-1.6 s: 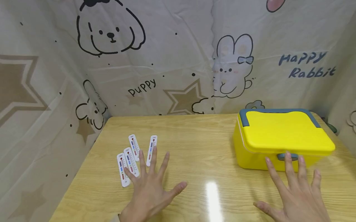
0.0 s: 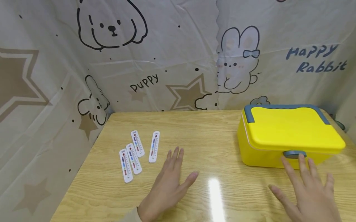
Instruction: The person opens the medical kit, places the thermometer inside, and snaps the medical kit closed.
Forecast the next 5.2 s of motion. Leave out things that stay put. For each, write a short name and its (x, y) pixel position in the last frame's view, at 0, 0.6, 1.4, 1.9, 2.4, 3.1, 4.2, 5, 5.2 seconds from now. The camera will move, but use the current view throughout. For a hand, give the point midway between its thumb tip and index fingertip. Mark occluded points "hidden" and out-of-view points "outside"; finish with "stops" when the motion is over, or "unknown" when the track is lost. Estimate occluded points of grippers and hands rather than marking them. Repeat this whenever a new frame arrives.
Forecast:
yellow medical kit with blue handle: (289, 136) (289, 136) (289, 136) (288, 136) (288, 136) (281, 137) (267, 139) (254, 141) (251, 141)
left hand: (189, 158) (225, 148) (246, 147) (251, 147) (251, 147) (246, 149) (232, 152) (219, 155) (216, 155)
right hand: (273, 167) (314, 155) (331, 150) (323, 149) (322, 148) (316, 150) (301, 150) (287, 154) (284, 155)

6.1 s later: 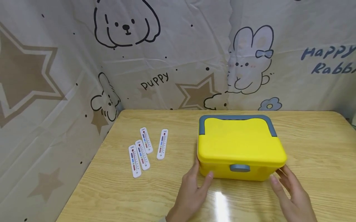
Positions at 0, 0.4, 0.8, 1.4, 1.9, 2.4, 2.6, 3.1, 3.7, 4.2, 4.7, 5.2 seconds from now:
yellow medical kit with blue handle: (240, 147) (235, 149) (231, 150) (229, 150) stops
left hand: (203, 161) (198, 162) (195, 162) (193, 162) (193, 166) (194, 167) (193, 168) (191, 168) (198, 172) (222, 174) (233, 169) (234, 169)
right hand: (274, 165) (270, 167) (266, 169) (265, 170) (269, 169) (268, 168) (271, 165) (271, 161) (271, 149) (256, 134) (241, 128) (241, 126)

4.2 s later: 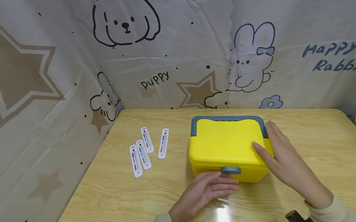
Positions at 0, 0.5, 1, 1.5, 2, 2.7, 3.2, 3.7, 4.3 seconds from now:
left hand: (225, 173) (235, 168) (236, 167) (237, 167) (237, 170) (237, 177) (239, 178) (237, 176) (235, 177)
right hand: (258, 132) (243, 127) (243, 124) unknown

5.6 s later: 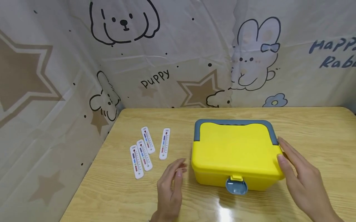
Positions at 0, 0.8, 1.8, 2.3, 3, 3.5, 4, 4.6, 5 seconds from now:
left hand: (184, 163) (196, 162) (197, 154) (196, 143) (195, 133) (196, 128) (196, 124) (199, 122) (199, 117)
right hand: (276, 145) (277, 162) (287, 150) (290, 142) (291, 136) (290, 130) (288, 125) (285, 119) (284, 115)

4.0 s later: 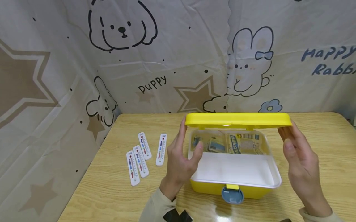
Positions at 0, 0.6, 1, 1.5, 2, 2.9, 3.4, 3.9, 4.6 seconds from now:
yellow medical kit with blue handle: (235, 155) (235, 154) (234, 153) (234, 151) (234, 150) (234, 148) stops
left hand: (192, 129) (195, 127) (195, 122) (195, 119) (196, 118) (196, 120) (196, 124) stops
right hand: (282, 130) (279, 124) (278, 120) (276, 116) (272, 117) (266, 118) (262, 123) stops

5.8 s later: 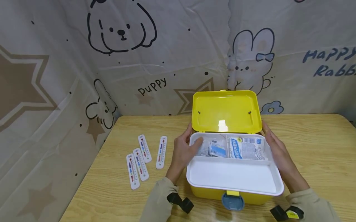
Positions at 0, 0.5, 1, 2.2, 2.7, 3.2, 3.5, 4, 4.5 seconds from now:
yellow medical kit with blue handle: (233, 151) (232, 154) (234, 158) stops
white strip thermometer: (161, 152) (161, 152) (161, 152) (161, 152) (161, 152) (162, 151) (162, 151) (167, 152) (172, 152)
left hand: (195, 129) (196, 130) (196, 132) (165, 149) (161, 156) (163, 157) (164, 156) (159, 163) (161, 162)
right hand: (261, 125) (260, 127) (261, 129) (257, 143) (273, 139) stops

